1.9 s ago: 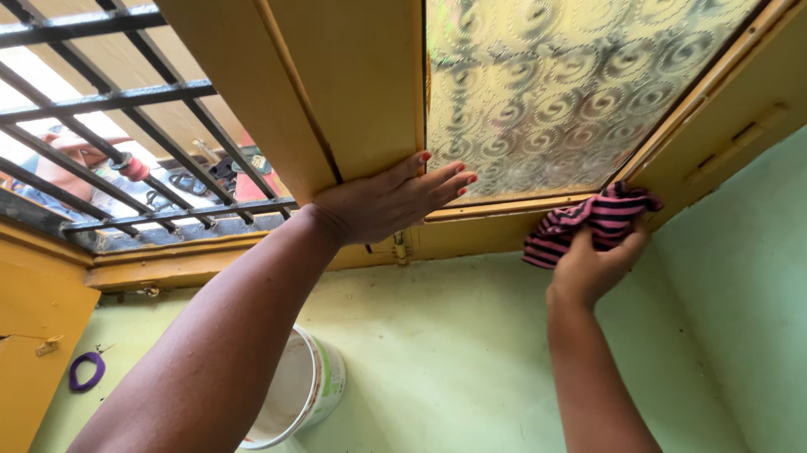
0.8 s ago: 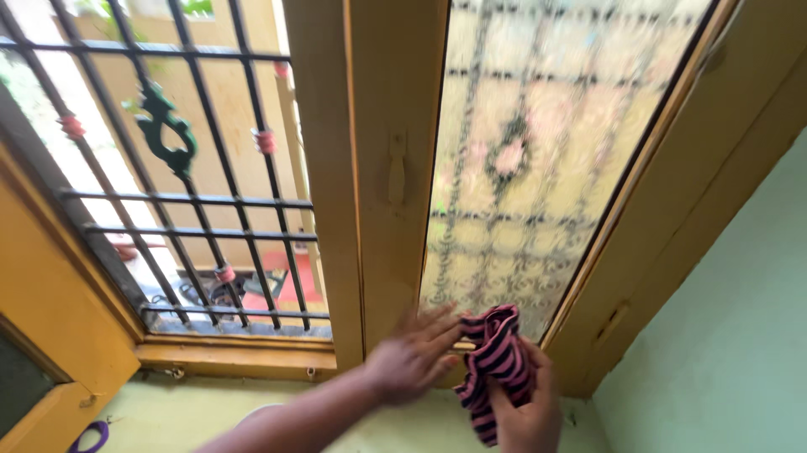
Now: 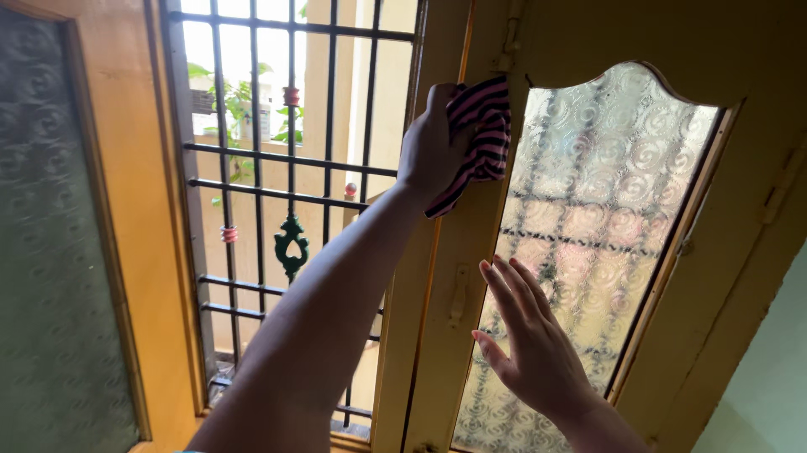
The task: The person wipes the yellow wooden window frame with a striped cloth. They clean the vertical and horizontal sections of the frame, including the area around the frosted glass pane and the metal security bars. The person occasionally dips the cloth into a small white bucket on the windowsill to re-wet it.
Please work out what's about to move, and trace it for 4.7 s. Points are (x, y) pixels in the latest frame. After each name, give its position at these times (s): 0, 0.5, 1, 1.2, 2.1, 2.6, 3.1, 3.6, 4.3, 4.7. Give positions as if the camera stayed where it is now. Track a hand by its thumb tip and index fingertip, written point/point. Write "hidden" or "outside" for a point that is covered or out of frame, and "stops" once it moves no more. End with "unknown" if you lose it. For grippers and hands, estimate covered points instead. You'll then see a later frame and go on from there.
pink and black striped cloth: (477, 138) (486, 120) (488, 119) (490, 141) (479, 171) (485, 181) (495, 132) (488, 156) (484, 194) (480, 211)
left hand: (474, 129)/(458, 91) (503, 137)/(489, 107) (502, 166)/(507, 99) (502, 161)/(507, 110) (498, 216)/(504, 168) (502, 213)/(513, 175) (515, 155)/(528, 108) (505, 199)/(517, 156) (499, 241)/(513, 199) (492, 260)/(509, 219)
right hand: (476, 335)/(488, 264) (450, 320)/(454, 288) (454, 322)/(449, 299) (457, 316)/(451, 301) (464, 321)/(449, 303) (469, 328)/(453, 303) (466, 329)/(450, 304) (463, 327)/(449, 302) (460, 335)/(456, 306) (460, 343)/(457, 313)

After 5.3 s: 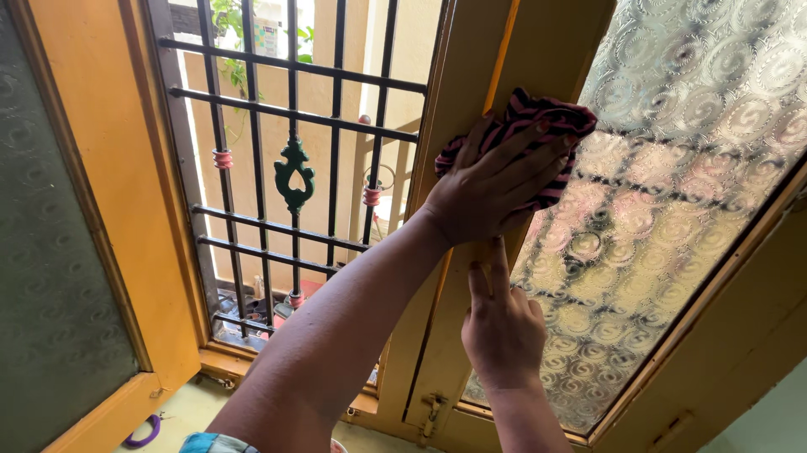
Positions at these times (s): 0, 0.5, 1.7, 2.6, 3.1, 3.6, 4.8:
pink and black striped cloth: (526, 151) (524, 155) (538, 92) (533, 136) (528, 158) (525, 160) (501, 258)
left hand: (539, 205)/(564, 159) (536, 206)/(561, 162) (565, 117)/(587, 70) (550, 197)/(573, 143) (539, 211)/(565, 164) (533, 207)/(559, 171) (517, 151)/(554, 107)
right hand: (485, 300)/(480, 265) (483, 304)/(479, 266) (483, 301)/(478, 260) (483, 306)/(482, 269) (484, 314)/(485, 276) (485, 316)/(479, 281) (466, 283)/(499, 212)

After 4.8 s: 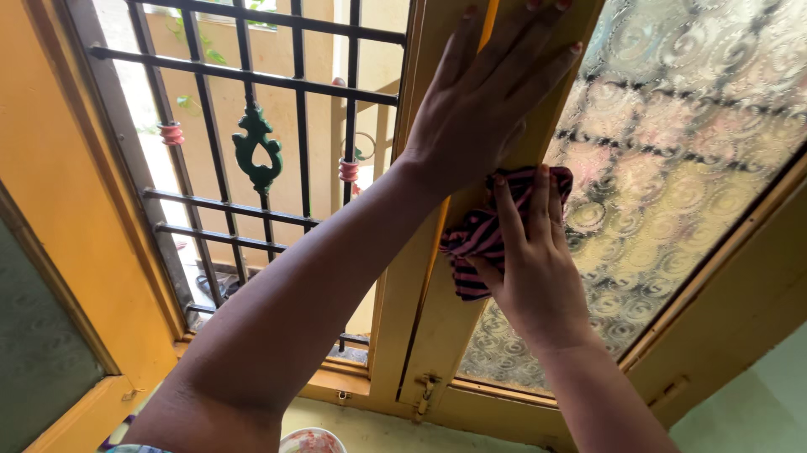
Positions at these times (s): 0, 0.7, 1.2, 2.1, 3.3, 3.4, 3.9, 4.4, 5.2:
pink and black striped cloth: (504, 230) (529, 233) (518, 257) (481, 238) (490, 244) (481, 246) (485, 262) (467, 320) (461, 291)
left hand: (520, 107)/(567, 50) (527, 115)/(563, 50) (531, 114)/(566, 48) (530, 115)/(568, 51) (531, 119)/(568, 57) (531, 119)/(566, 55) (533, 118)/(570, 55) (530, 114)/(570, 58) (537, 117)/(573, 64)
right hand: (465, 259)/(502, 178) (517, 267)/(523, 215) (488, 273)/(508, 235) (450, 245)/(455, 204) (461, 269)/(461, 219) (459, 270)/(499, 210) (477, 270)/(469, 238) (463, 341)/(452, 314) (445, 315)/(435, 281)

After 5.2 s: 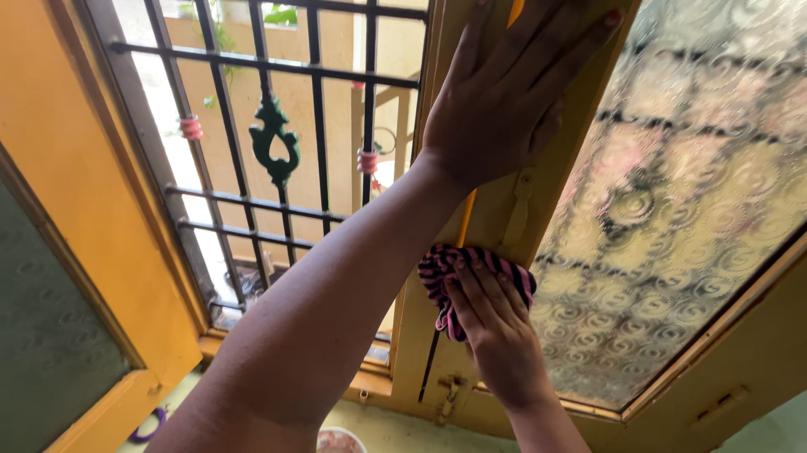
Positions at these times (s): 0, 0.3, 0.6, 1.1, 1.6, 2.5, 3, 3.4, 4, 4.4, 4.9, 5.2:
pink and black striped cloth: (477, 287) (475, 319) (477, 345) (491, 368) (534, 449) outside outside outside outside outside outside outside
left hand: (559, 89)/(602, 23) (561, 92)/(596, 27) (533, 172)/(553, 111) (478, 329)/(515, 309) (478, 325)/(518, 307) (641, 417)/(665, 435) outside/(611, 383) outside/(657, 433) (719, 403)/(736, 414) outside/(796, 427) outside/(799, 168) (610, 173)/(663, 72)
right hand: (460, 312)/(448, 276) (468, 344)/(453, 308) (476, 365)/(459, 335) (486, 385)/(469, 355) outside/(547, 421) outside/(761, 423) outside outside outside outside outside outside

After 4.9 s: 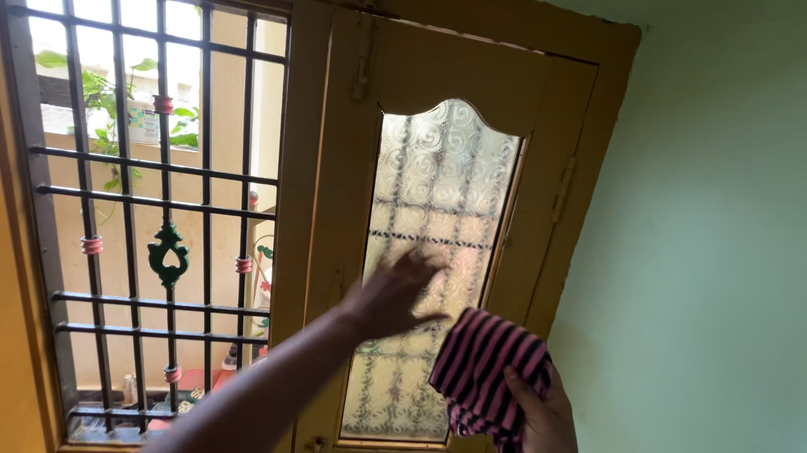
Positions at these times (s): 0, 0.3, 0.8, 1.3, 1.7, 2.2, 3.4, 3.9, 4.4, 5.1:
pink and black striped cloth: (492, 375) (527, 309) (464, 231) (460, 247) (464, 254) (462, 246) (480, 167) (467, 132) (422, 145) (488, 156)
left hand: (448, 322)/(443, 264) (381, 267)/(393, 223) (385, 288)/(391, 255) (389, 251)/(368, 198) (384, 227)/(372, 176) (377, 223)/(370, 177) (366, 220)/(367, 176) stops
right hand: (512, 371)/(520, 346) (540, 307)/(550, 288) (440, 252)/(468, 229) (438, 287)/(451, 245) (447, 286)/(452, 251) (437, 273)/(448, 241) (458, 183)/(462, 142) (445, 159)/(439, 113) (406, 170)/(384, 136) (473, 173)/(466, 133)

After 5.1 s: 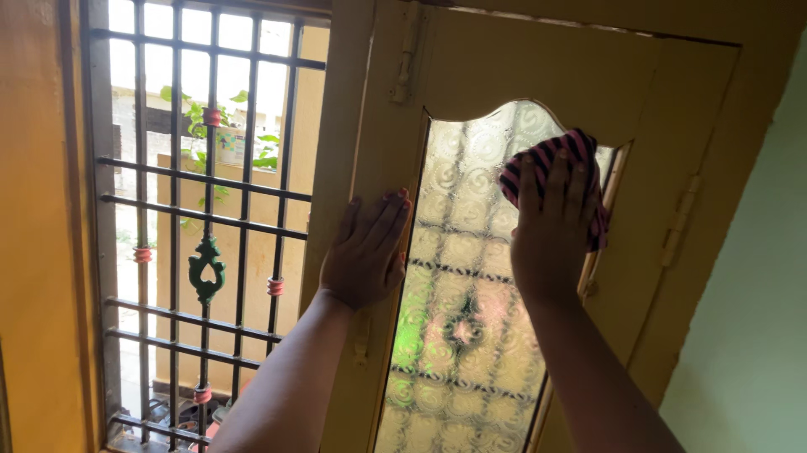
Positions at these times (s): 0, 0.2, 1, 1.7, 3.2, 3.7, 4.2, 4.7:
pink and black striped cloth: (557, 186) (511, 185) (547, 165) (465, 167) (480, 241) (556, 208) (465, 278) (441, 331)
right hand: (536, 207)/(529, 157) (482, 204)/(482, 158) (525, 197)/(510, 157) (437, 205)/(428, 154) (458, 264)/(449, 232) (531, 236)/(530, 185) (441, 299)/(428, 264) (417, 359)/(402, 332)

